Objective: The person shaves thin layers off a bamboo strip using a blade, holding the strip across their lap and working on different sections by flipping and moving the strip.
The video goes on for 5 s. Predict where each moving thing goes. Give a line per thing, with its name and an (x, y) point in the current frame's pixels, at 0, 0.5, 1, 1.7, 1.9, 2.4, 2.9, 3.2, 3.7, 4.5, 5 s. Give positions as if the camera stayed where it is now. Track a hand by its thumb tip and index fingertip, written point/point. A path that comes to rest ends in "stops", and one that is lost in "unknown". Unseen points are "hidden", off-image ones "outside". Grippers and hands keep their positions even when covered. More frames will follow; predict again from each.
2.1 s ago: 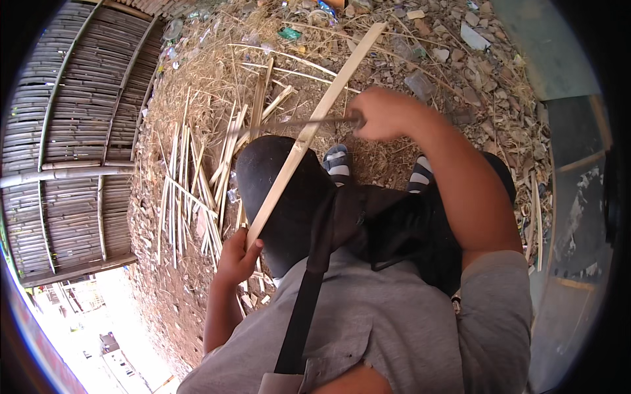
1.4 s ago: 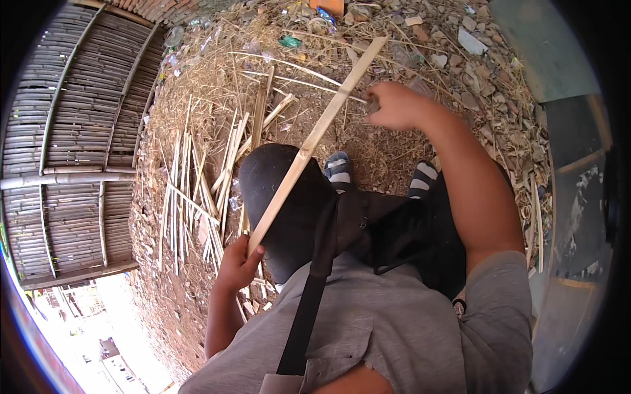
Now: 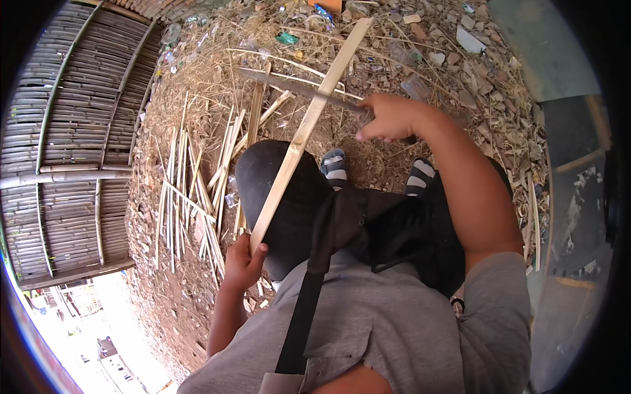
long machete blade: (323, 97) (315, 132) (308, 146) (299, 144) (289, 168) (304, 97) (288, 126) (296, 111) (288, 141) (309, 103) (294, 107)
right hand: (361, 136)/(366, 126) (356, 157)/(352, 137) (353, 160)/(348, 139) (357, 160)/(351, 141) (345, 154)/(344, 146) (358, 119)/(356, 112) (349, 136)/(344, 126) (357, 129)/(350, 121) (351, 141)/(344, 132) (364, 130)/(361, 123) (356, 126)/(353, 118)

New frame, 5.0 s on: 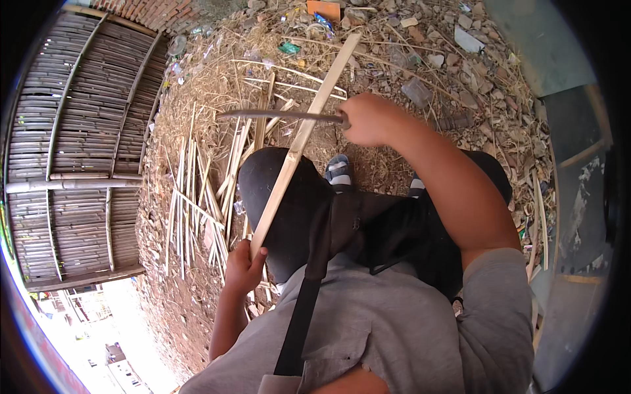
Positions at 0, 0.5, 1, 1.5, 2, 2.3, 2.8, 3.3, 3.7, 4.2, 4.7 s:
long machete blade: (294, 115) (299, 130) (308, 104) (285, 155) (325, 86) (301, 131) (306, 114) (298, 120) (296, 127) (298, 147) (329, 93)
right hand: (353, 130)/(350, 123) (353, 142)/(350, 136) (360, 124)/(356, 121) (350, 143)/(347, 136) (368, 120)/(365, 114) (355, 137)/(353, 131) (364, 128)/(361, 123) (357, 132)/(353, 125) (356, 133)/(352, 126) (357, 142)/(352, 125) (375, 116)/(378, 109)

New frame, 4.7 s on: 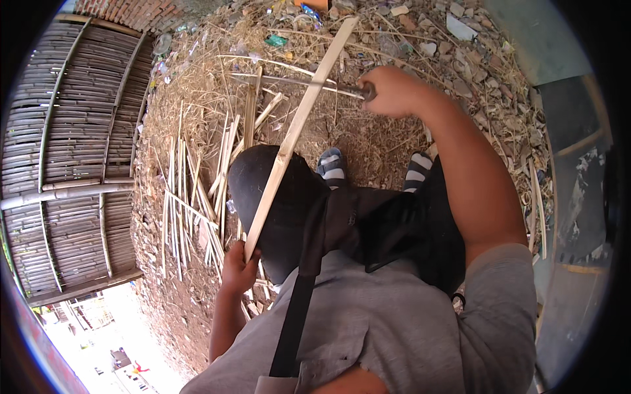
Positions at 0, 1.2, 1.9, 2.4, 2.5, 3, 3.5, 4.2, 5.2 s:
long machete blade: (317, 85) (301, 120) (305, 97) (290, 142) (312, 111) (338, 59) (338, 59) (284, 155) (298, 136)
right hand: (367, 108)/(371, 100) (360, 124)/(359, 112) (364, 114)/(363, 105) (352, 137)/(352, 127) (363, 122)/(362, 111) (371, 100)/(367, 84) (379, 97)/(377, 84) (348, 145)/(342, 131) (357, 134)/(353, 126)

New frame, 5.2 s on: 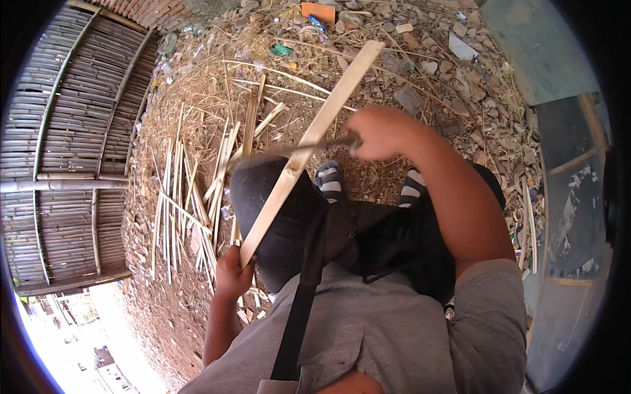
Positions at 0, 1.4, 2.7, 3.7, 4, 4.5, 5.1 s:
flat bamboo strip: (292, 171) (290, 168) (288, 167) (288, 167) (288, 164) (286, 165) (276, 163)
long machete blade: (304, 148) (302, 152) (316, 108) (314, 144) (326, 111) (302, 159) (317, 103)
left hand: (253, 257)/(242, 262) (251, 255)/(240, 260) (251, 256)/(239, 260) (249, 257)/(238, 257) (250, 256)/(238, 257) (250, 254)/(236, 259) (240, 256)/(237, 265)
right hand: (362, 150)/(358, 142) (357, 157)/(355, 142) (365, 127)/(365, 108) (356, 160)/(353, 142) (357, 148)/(358, 129) (347, 161)/(345, 142) (359, 134)/(361, 121)

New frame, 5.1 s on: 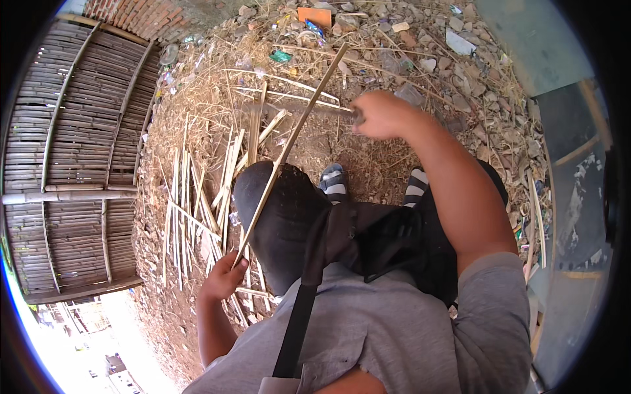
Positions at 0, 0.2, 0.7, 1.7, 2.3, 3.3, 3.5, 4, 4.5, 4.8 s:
flat bamboo strip: (278, 168) (282, 168) (287, 169) (293, 172) (290, 173) (284, 168) stops
long machete blade: (314, 108) (305, 119) (308, 126) (315, 141) (297, 163) (288, 155) (332, 73) (339, 63) (339, 65) (304, 134)
left hand: (247, 261)/(244, 269) (249, 259)/(244, 269) (251, 260)/(244, 265) (253, 259)/(241, 262) (254, 259)/(242, 263) (259, 261)/(248, 267) (261, 259)/(251, 265) (260, 259)/(249, 265) (258, 257)/(247, 264) (255, 260)/(249, 265)
right hand: (357, 136)/(358, 123) (356, 139)/(357, 129) (360, 142)/(361, 131) (357, 154)/(355, 132) (349, 165)/(342, 144) (339, 172)/(346, 161) (350, 136)/(360, 131) (355, 129)/(364, 125) (358, 122)/(368, 118) (343, 164)/(353, 154)

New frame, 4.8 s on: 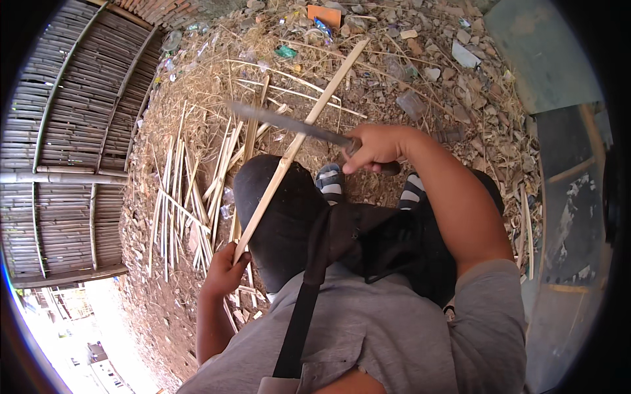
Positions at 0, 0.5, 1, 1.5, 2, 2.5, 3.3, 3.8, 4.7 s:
flat bamboo strip: (285, 164) (293, 164) (289, 160) (283, 157) (295, 160) (304, 154) stops
long machete blade: (311, 130) (310, 133) (310, 122) (302, 134) (305, 138) (313, 127) (345, 76) (333, 95) (330, 92)
left hand: (249, 255)/(242, 259) (250, 253)/(238, 259) (253, 254)/(244, 260) (252, 255)/(246, 261) (254, 254)/(242, 260) (260, 249)/(247, 253) (269, 250)/(250, 252) (263, 245)/(248, 249) (265, 243)/(251, 247)
right hand: (347, 163)/(357, 154) (350, 165)/(359, 159) (348, 150)/(354, 137) (350, 159)/(353, 139) (353, 160)/(356, 145) (361, 153)/(368, 143) (375, 129)/(381, 119) (371, 138)/(379, 129) (367, 142)/(375, 132)

